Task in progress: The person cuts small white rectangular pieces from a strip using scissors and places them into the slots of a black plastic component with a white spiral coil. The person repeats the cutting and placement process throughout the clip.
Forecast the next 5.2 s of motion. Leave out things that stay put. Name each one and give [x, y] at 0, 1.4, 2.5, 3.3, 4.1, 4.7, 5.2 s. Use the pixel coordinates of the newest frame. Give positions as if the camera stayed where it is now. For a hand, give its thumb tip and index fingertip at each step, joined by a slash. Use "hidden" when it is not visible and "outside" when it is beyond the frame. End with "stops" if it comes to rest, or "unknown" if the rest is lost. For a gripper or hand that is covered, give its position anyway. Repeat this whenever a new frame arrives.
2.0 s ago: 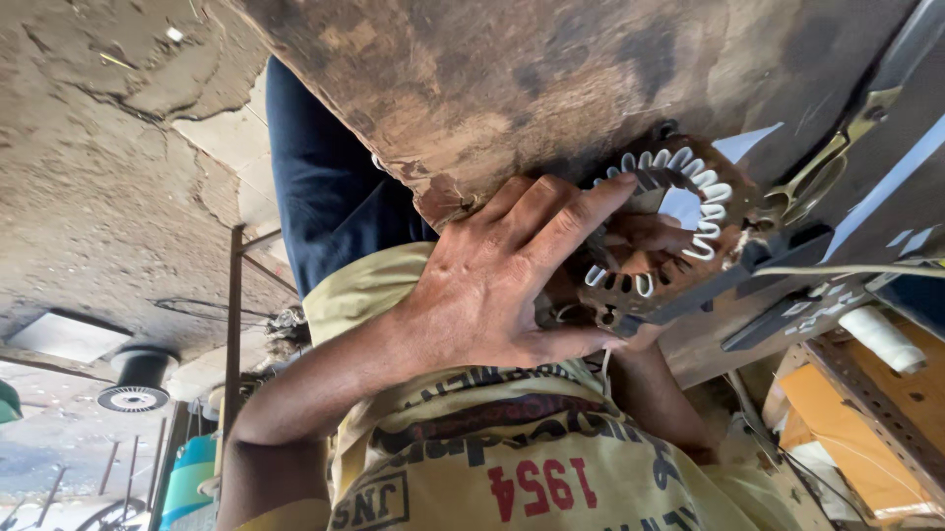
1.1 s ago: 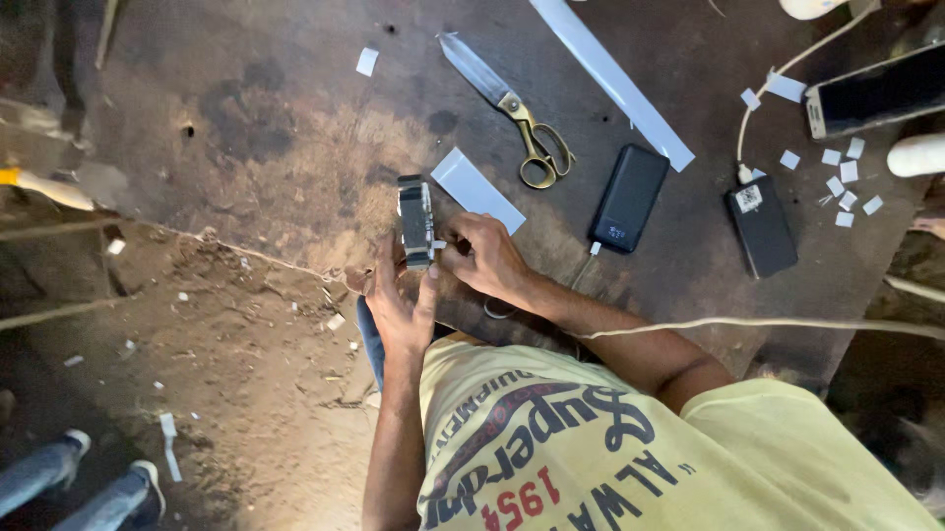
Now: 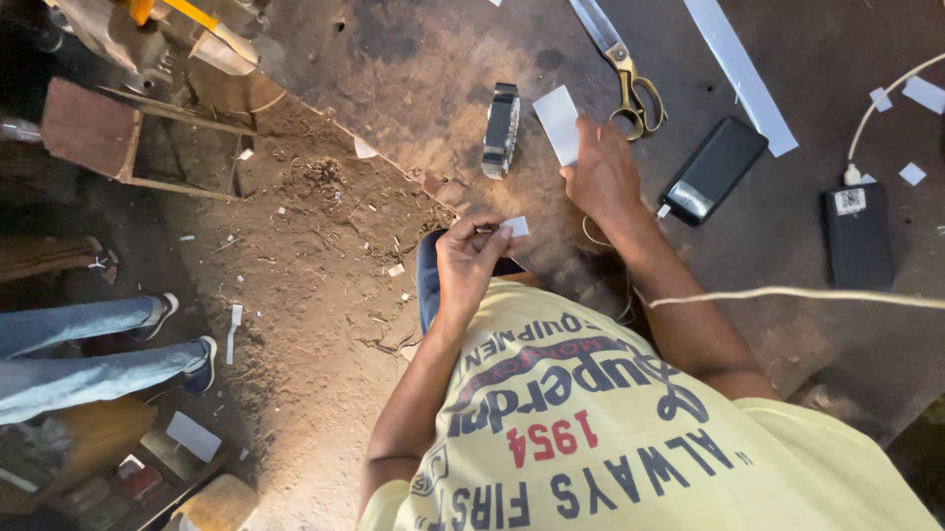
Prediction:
brass-handled scissors: [620, 59] [633, 69] [562, 236] [560, 239] [573, 214] [545, 236] [533, 244]
wide white insulation paper strip: [558, 124] [504, 126] [479, 120] [479, 112] [521, 128] [429, 125] [424, 131]
small white paper piece: [515, 227] [514, 227] [488, 205] [487, 210] hidden hidden [446, 189]
left hand: [504, 232]/[504, 222] [502, 238]/[495, 217] [476, 218]/[464, 200] [476, 220]/[464, 199] [440, 229]/[425, 231] [442, 230]/[412, 211] [439, 206]/[422, 209]
right hand: [566, 172]/[582, 125] [639, 131]/[646, 91] [587, 321]/[567, 281] [550, 313]/[566, 294] [575, 274]/[582, 271] [552, 296]/[559, 294] [539, 312]/[549, 305]

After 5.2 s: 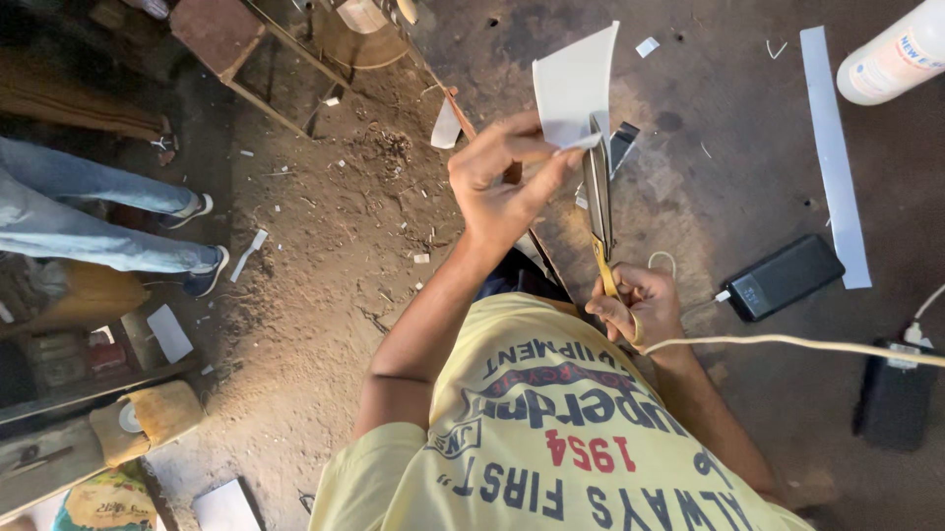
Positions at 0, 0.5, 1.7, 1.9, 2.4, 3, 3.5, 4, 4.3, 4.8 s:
brass-handled scissors: [601, 243] [540, 269] [446, 301] [491, 287] [493, 288] [579, 255] [713, 257] [610, 272] [638, 228] [638, 228]
wide white insulation paper strip: [576, 91] [601, 80] [613, 100] [607, 117] [587, 88] [599, 108] [604, 107] [609, 150] [589, 225] [608, 285]
small white paper piece: [583, 142] [594, 115] [599, 149] hidden hidden hidden hidden hidden hidden hidden
left hand: [569, 155]/[554, 152] [585, 129]/[563, 116] [594, 167]/[572, 134] [577, 173]/[574, 149] [573, 117]/[546, 85] [589, 136]/[574, 104] [600, 130]/[582, 93] [600, 164]/[601, 153] [583, 229]/[590, 223] [572, 274]/[574, 258]
right hand: [588, 303]/[596, 302] [590, 295]/[599, 294] [586, 282]/[601, 284] [588, 286]/[600, 286] [583, 284]/[594, 284] [590, 274]/[601, 269] [586, 261]/[609, 265] [631, 237]/[654, 252] [650, 241]/[657, 237] [610, 262]/[605, 225]

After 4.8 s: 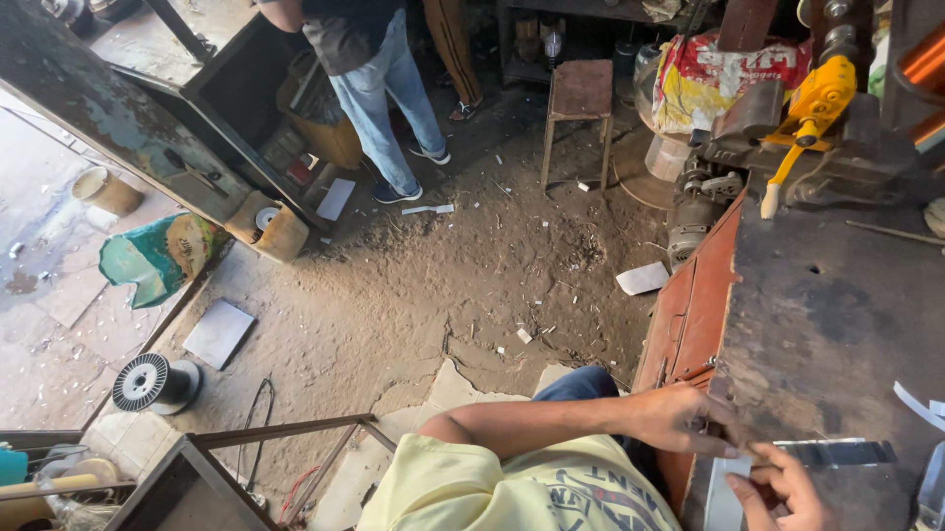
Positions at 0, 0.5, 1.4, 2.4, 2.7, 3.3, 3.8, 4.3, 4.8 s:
wide white insulation paper strip: [727, 491] [714, 469] [719, 450] [698, 511] [697, 516] [704, 516] [694, 510] [675, 506] [660, 492]
left hand: [726, 454]/[737, 446] [703, 437]/[714, 432] [698, 424]/[713, 413] [694, 472]/[700, 465] [694, 477]/[699, 471] [698, 489]/[708, 482] [689, 484]/[699, 477] [679, 477]/[683, 469] [656, 459]/[657, 455]
right hand: [733, 475]/[759, 447] [712, 490]/[722, 457] [704, 490]/[717, 464] [717, 486]/[715, 473] [721, 493]/[713, 480] [717, 498]/[718, 492] [708, 497]/[709, 484] [683, 494]/[676, 480] [665, 477]/[661, 466]

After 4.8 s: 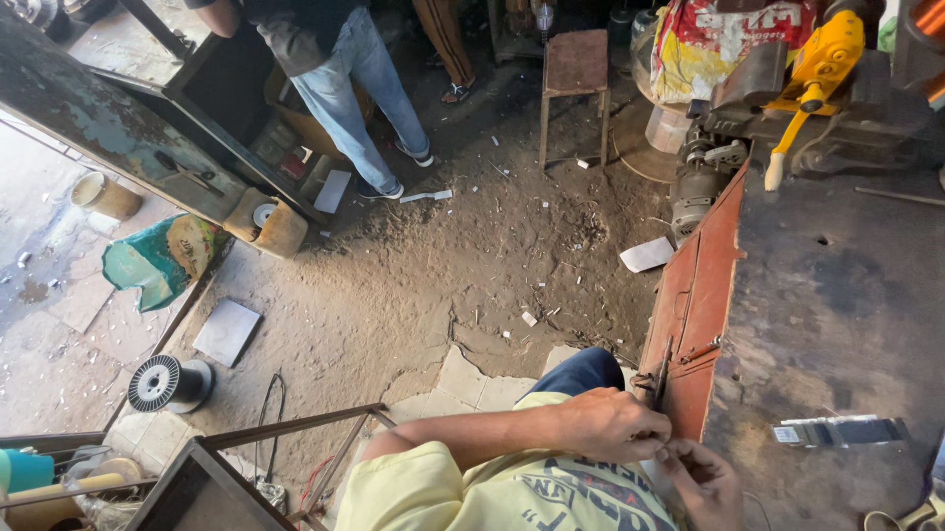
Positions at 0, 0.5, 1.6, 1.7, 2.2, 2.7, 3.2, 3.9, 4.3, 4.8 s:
left hand: [651, 444]/[652, 440] [647, 445]/[649, 443] [648, 450]/[652, 448] [646, 449]/[652, 447] [641, 449]/[647, 447] [637, 454]/[642, 452] [633, 455]/[639, 455] [631, 454]/[637, 453] [642, 453]/[651, 451] [633, 453]/[643, 450]

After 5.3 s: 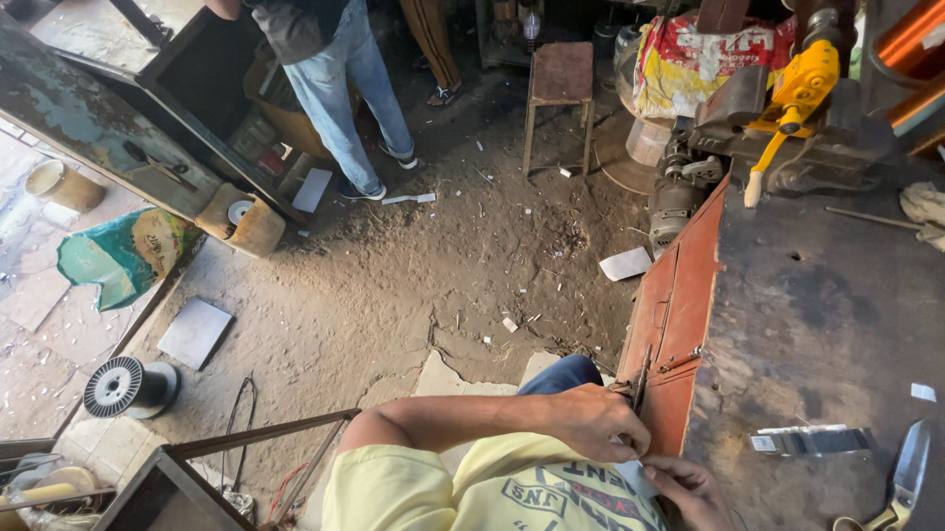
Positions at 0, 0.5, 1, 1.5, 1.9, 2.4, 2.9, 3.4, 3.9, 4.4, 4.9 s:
wide white insulation paper strip: [633, 473] [649, 463] [639, 471] [641, 466] [645, 466] [644, 457] [647, 455] [650, 460] [649, 457] [654, 445] [650, 437]
left hand: [627, 458]/[633, 456] [643, 443]/[650, 443] [640, 454]/[646, 451] [641, 453]/[646, 448] [645, 459]/[653, 451] [649, 455]/[654, 447] [648, 455]/[653, 446] [650, 455]/[658, 448] [640, 466]/[644, 453] [622, 421]/[626, 417] [597, 377]/[603, 377]
right hand: [651, 472]/[641, 464] [662, 457]/[656, 447] [656, 469]/[652, 460] [660, 465]/[654, 455] [667, 468]/[661, 456] [664, 463]/[659, 453] [664, 460]/[659, 452] [668, 463]/[664, 454] [659, 461]/[663, 459] [693, 476]/[696, 469] [708, 485]/[712, 482]

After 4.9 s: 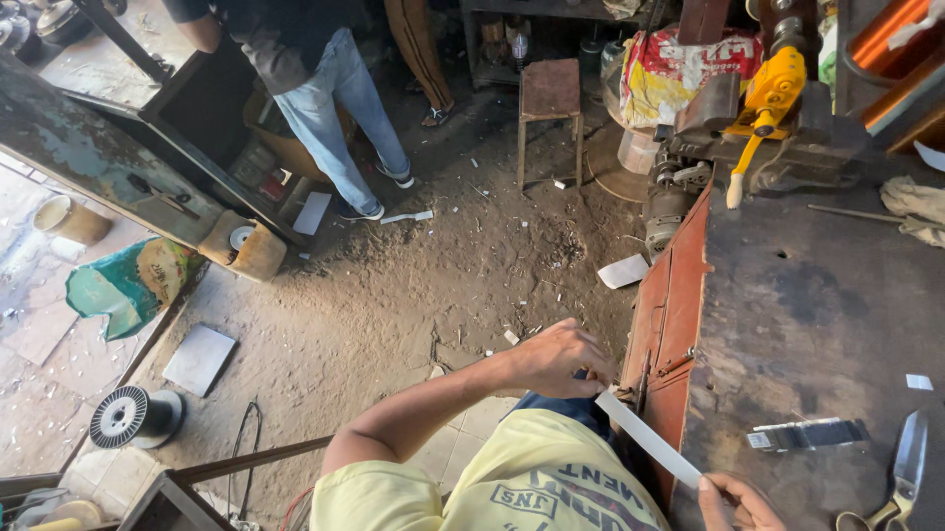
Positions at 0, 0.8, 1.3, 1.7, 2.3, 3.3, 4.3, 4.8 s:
wide white insulation paper strip: [648, 438] [673, 440] [665, 453] [666, 450] [656, 442] [580, 431] [611, 453] [599, 449]
left hand: [591, 380]/[597, 380] [646, 397]/[642, 398] [670, 445]/[682, 430] unknown
right hand: [709, 484]/[712, 481] [727, 483]/[728, 476] [681, 448]/[688, 438] [683, 447]/[683, 441] [671, 444]/[672, 437] [613, 454]/[604, 450] [612, 457]/[618, 452] [631, 468]/[633, 461]

